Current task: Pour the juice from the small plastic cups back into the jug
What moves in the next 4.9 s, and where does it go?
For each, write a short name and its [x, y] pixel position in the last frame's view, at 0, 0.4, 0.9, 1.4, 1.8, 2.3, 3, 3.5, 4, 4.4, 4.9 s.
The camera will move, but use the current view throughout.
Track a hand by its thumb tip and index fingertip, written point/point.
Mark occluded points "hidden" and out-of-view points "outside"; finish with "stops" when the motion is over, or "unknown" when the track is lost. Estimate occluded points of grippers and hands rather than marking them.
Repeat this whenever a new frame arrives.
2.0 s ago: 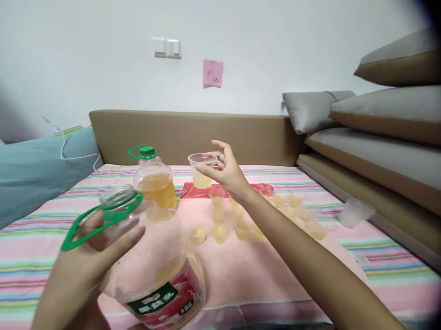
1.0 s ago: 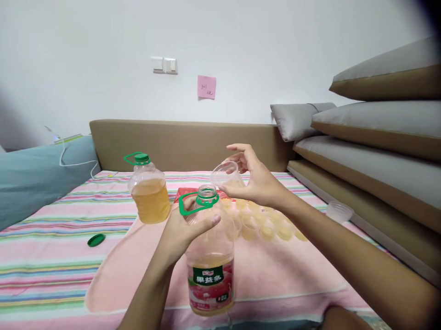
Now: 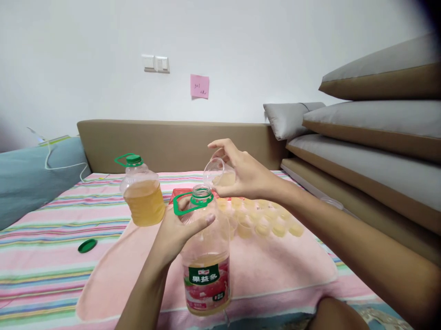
small clear plastic cup: [220, 175] [219, 174] [216, 173] [216, 174] [213, 173] [212, 172] [210, 171] [209, 170] [206, 172] [203, 172] [201, 174]
right hand: [214, 191]/[209, 151] [214, 189]/[205, 151] [213, 190]/[199, 150] [216, 190]/[196, 151] [213, 192]/[194, 154] [217, 189]/[192, 156] [219, 188]/[189, 156] [218, 187]/[186, 157] [214, 182]/[181, 159] [214, 183]/[177, 160] [215, 179]/[173, 164]

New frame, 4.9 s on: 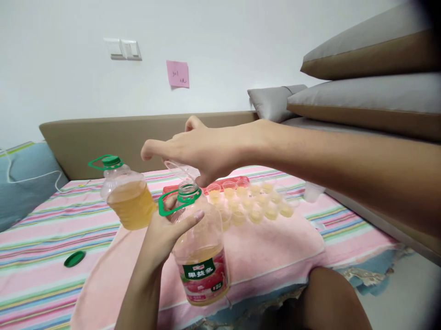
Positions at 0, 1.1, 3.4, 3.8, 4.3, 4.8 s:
right hand: [199, 174]/[150, 163] [198, 176]/[148, 168] [194, 181]/[143, 177] [196, 182]/[160, 172] stops

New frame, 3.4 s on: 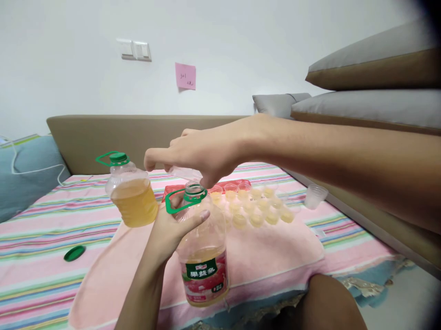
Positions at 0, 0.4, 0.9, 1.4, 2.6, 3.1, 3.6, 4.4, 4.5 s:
right hand: [201, 181]/[153, 175] [203, 183]/[169, 171] [205, 181]/[171, 167] [203, 181]/[169, 169] [205, 180]/[166, 176] [203, 180]/[164, 179] [202, 180]/[165, 176] [202, 180]/[164, 180] [202, 179]/[164, 179]

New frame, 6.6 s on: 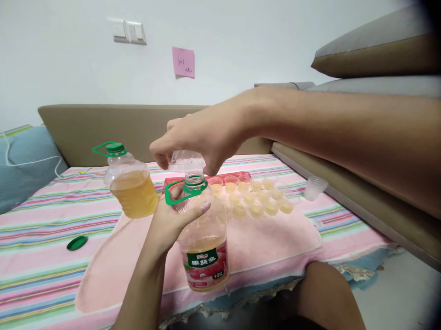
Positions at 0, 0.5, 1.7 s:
right hand: [205, 168]/[167, 170] [203, 168]/[167, 171] [207, 169]/[164, 160]

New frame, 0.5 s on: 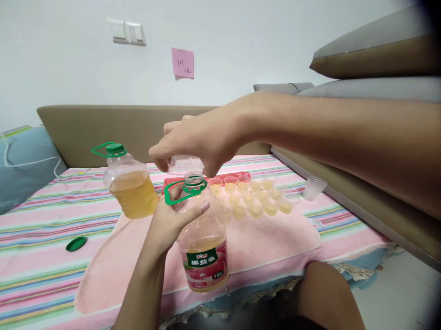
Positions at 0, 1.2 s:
right hand: [203, 168]/[166, 170] [207, 169]/[163, 160]

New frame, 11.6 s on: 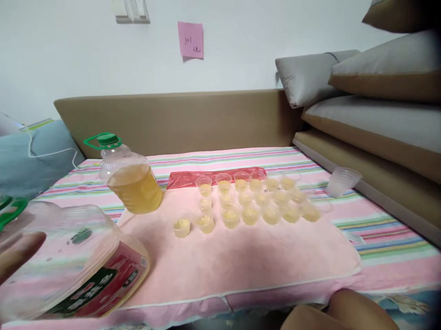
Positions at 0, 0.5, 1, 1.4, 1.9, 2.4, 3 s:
clear jug with red label and green handle: hidden hidden [68, 253] [59, 259] [58, 247] [92, 242] [81, 249]
small clear plastic cup: [181, 225] [181, 225] [181, 225] [184, 228] [174, 186] [163, 162] [121, 161]

